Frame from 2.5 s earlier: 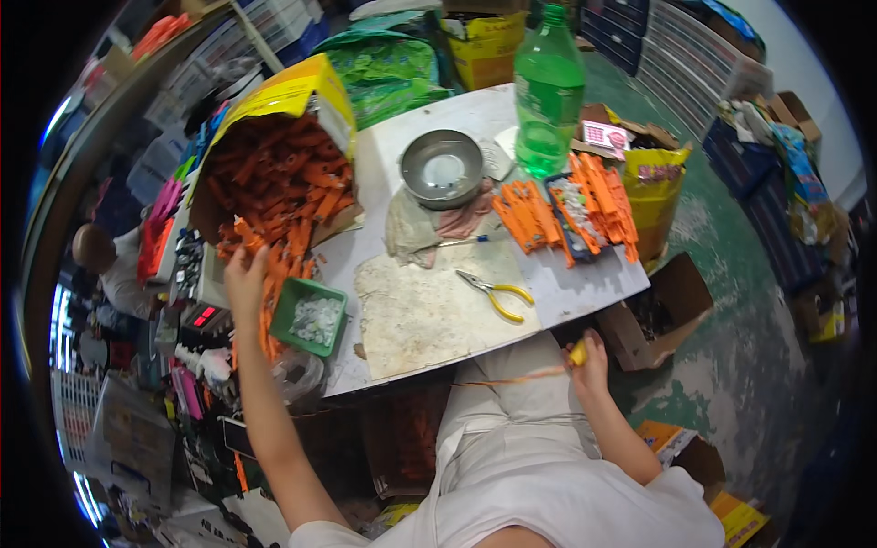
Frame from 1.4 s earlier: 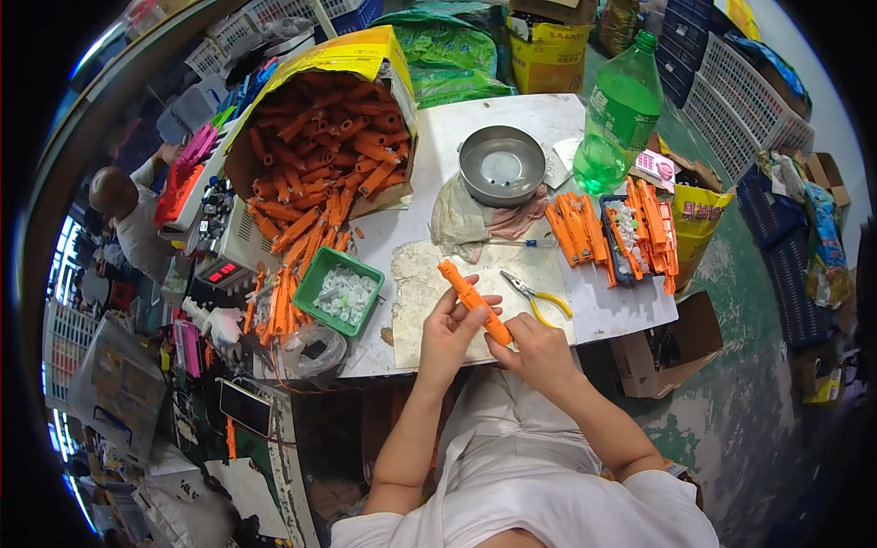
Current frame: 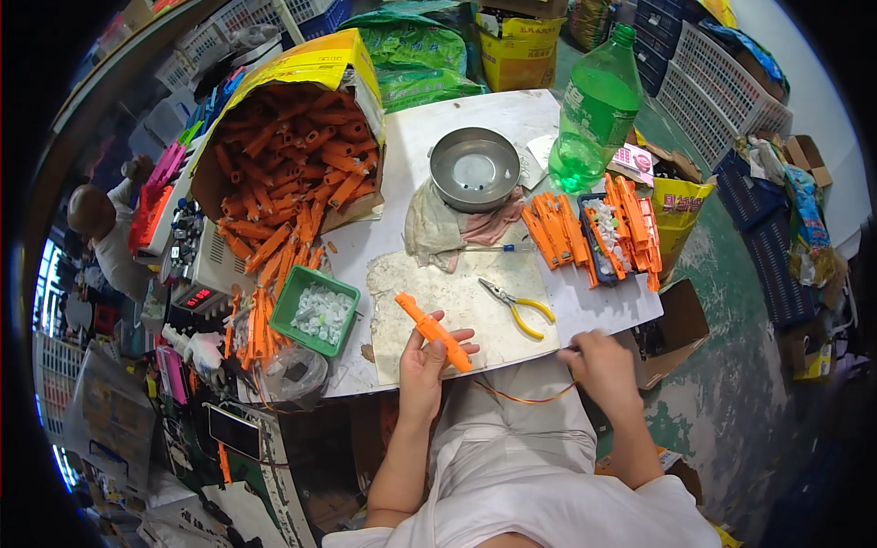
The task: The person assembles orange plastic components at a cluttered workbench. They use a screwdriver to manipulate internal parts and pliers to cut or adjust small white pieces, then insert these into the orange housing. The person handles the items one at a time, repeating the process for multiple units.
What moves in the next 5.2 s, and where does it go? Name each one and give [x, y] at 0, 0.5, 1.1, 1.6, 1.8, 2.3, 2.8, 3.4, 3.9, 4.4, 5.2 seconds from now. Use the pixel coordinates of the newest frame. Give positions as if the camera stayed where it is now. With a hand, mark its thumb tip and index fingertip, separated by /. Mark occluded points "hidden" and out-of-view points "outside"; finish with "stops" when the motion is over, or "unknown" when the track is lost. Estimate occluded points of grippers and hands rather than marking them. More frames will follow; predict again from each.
orange plastic housing: [433, 332] [451, 360] [461, 359] [452, 370] [455, 369] [458, 353] [460, 345] [451, 323] [464, 327] [495, 341] [442, 315]
small screwdriver with blue end: [489, 248] [495, 250] [492, 321] [488, 330] [494, 329] [497, 347] [498, 340] [493, 343] [500, 346] [494, 331] [483, 300]
left hand: [443, 337]/[442, 314] [455, 366]/[461, 343] [466, 370]/[471, 338] [459, 379]/[470, 353] [463, 380]/[474, 353] [464, 365]/[469, 335] [467, 355]/[474, 330] [455, 329]/[460, 305] [471, 336]/[473, 310] [492, 336]/[513, 325] [441, 328]/[442, 300]
right hand: [566, 353]/[578, 348] [511, 257]/[512, 246] [521, 333]/[510, 322] [516, 340]/[506, 332] [522, 340]/[507, 323] [525, 360]/[510, 347] [533, 360]/[515, 343] [519, 359]/[504, 346] [536, 366]/[513, 349] [500, 290]/[494, 283] [512, 328]/[500, 302]

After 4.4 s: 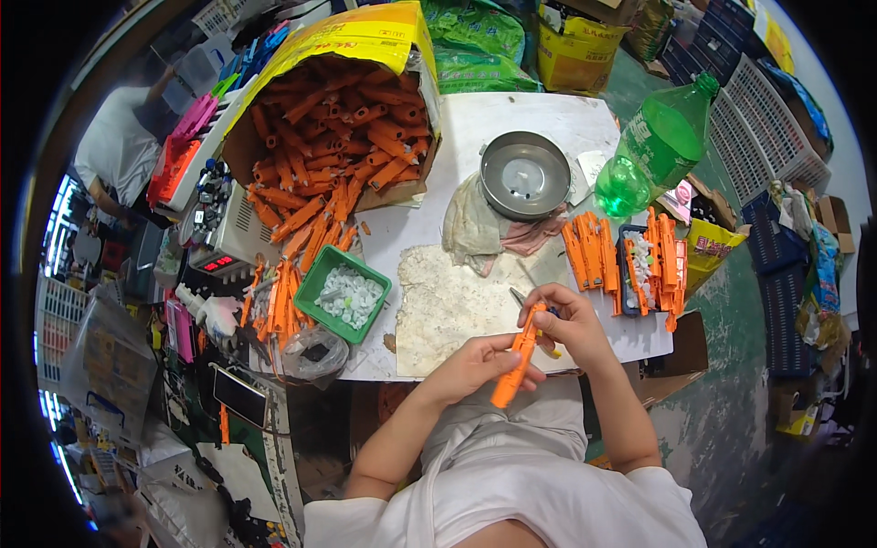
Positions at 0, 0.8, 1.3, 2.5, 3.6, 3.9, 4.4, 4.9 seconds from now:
orange plastic housing: [519, 356] [475, 323] [475, 324] [484, 332] [480, 330] [480, 334] [477, 341] [476, 347]
small screwdriver with blue end: [528, 355] [527, 331] [530, 334] [536, 344] [531, 348] [532, 355] [519, 351] [522, 353]
left hand: [520, 353]/[538, 341] [473, 337]/[476, 306] [474, 338]/[475, 306] [467, 346]/[481, 320] [468, 344]/[477, 321] [464, 349]/[474, 326] [480, 350]/[479, 319] [486, 356]/[485, 321]
right hand: [535, 310]/[529, 300] [540, 350]/[535, 327] [543, 351]/[538, 328] [544, 361]/[540, 341] [541, 365]/[534, 343] [536, 369]/[532, 349] [534, 365]/[523, 349] [537, 357]/[521, 356]

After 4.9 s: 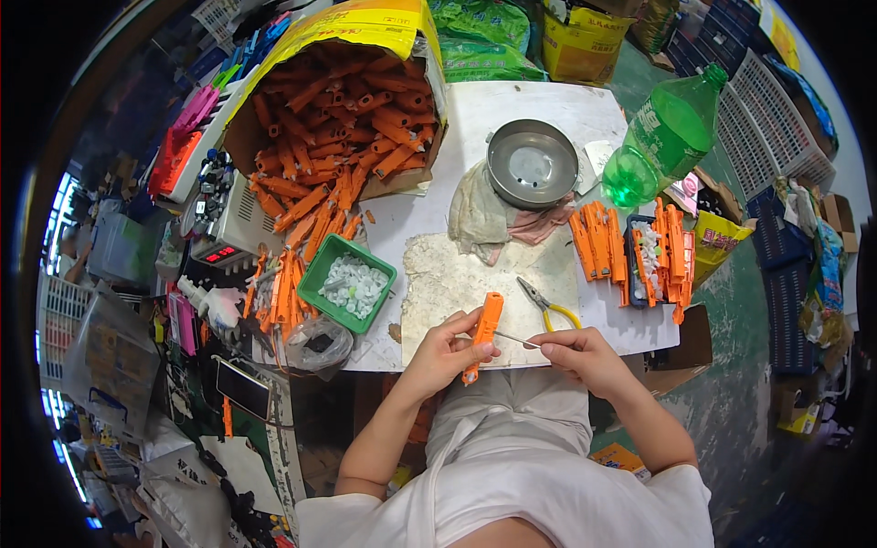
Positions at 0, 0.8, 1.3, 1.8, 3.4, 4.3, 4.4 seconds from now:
small screwdriver with blue end: [529, 344] [521, 361] [522, 362] [526, 365] [537, 252] stops
left hand: [493, 346]/[491, 311] [488, 333]/[489, 311] [495, 336]/[490, 312] [489, 329]/[492, 307] [437, 330]/[416, 300] [465, 343]/[464, 323] [465, 342]/[464, 322]
right hand: [545, 348]/[528, 347] [535, 372]/[525, 360] [540, 384]/[526, 360] [538, 379]/[528, 363] [499, 338]/[499, 315] [495, 340]/[494, 323] [495, 340]/[493, 323]

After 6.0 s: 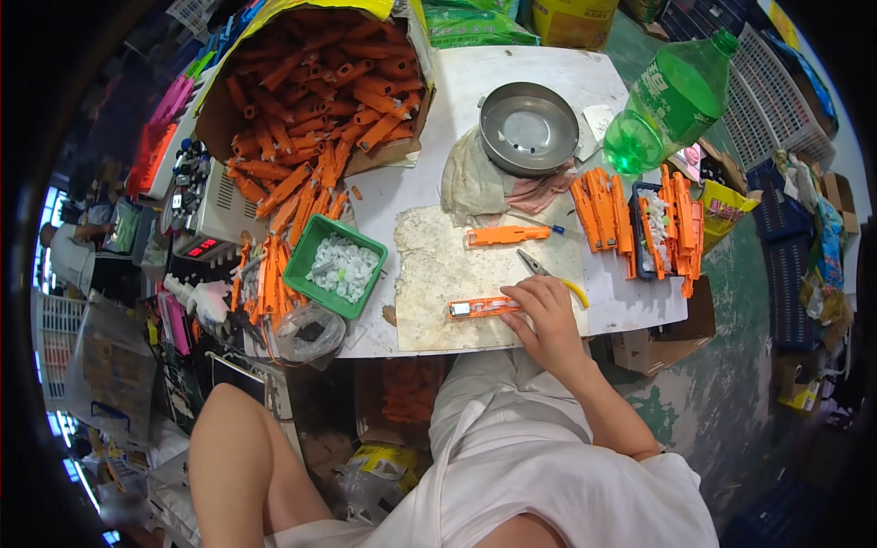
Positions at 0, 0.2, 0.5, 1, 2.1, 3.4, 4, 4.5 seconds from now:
right hand: [505, 319]/[508, 291] [505, 321]/[507, 293] [503, 324]/[504, 296] [494, 322]/[493, 294] [495, 331]/[503, 308] [640, 324]/[638, 323] [647, 327]/[654, 324] [557, 330]/[563, 324]

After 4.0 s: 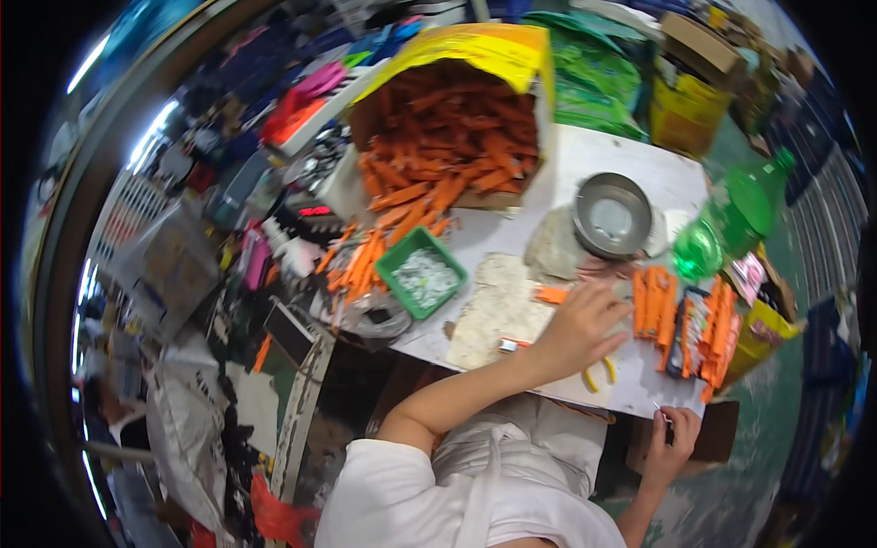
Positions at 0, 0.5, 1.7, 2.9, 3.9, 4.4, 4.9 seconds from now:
left hand: [621, 339]/[627, 310] [400, 284]/[394, 278] [519, 361]/[522, 362] [523, 368]/[530, 379] [513, 372]/[511, 356] [514, 381]/[519, 358] [514, 380]/[520, 358]
right hand: [660, 417]/[667, 415] [579, 391]/[586, 386] unknown

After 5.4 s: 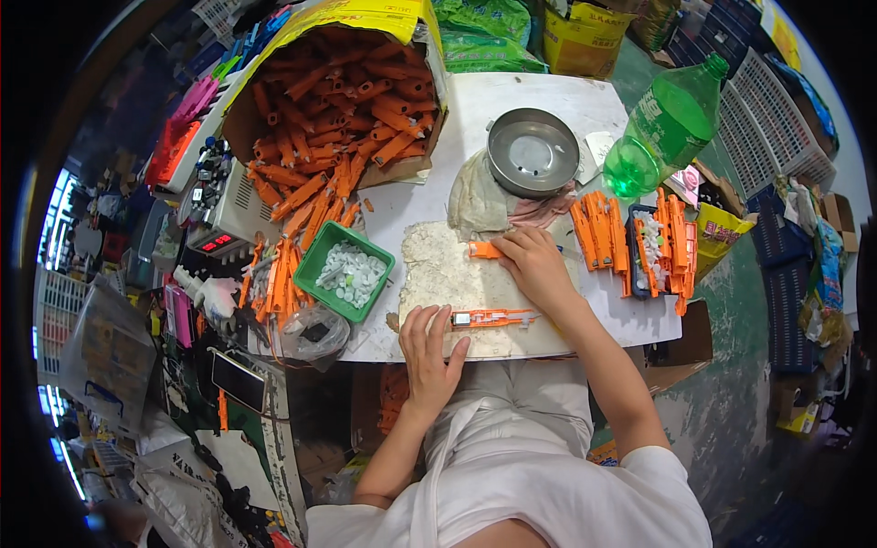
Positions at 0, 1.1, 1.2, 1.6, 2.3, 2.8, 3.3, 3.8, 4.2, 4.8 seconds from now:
orange plastic housing: [489, 318] [485, 320] [486, 321] [483, 322] [495, 331] [531, 380] [550, 391] [535, 401] [537, 407] [485, 354]
orange housing cover half: [491, 251] [489, 318] [490, 320] [488, 321] hidden hidden hidden hidden hidden hidden
left hand: [466, 342]/[447, 310] [464, 328]/[463, 314] [464, 331]/[463, 315] [465, 332]/[466, 316] [482, 340]/[478, 319] [519, 382]/[504, 369] [534, 396]/[542, 387] [524, 405]/[537, 391] [527, 415]/[535, 391] [479, 360]/[497, 334]
right hand: [504, 259]/[499, 240] [521, 316]/[529, 305] [525, 319]/[536, 312] [522, 325]/[527, 308] [512, 340]/[513, 315] [562, 373]/[543, 355] [570, 385]/[548, 375] [556, 380]/[536, 380] [563, 386]/[536, 393] [601, 361]/[591, 360]

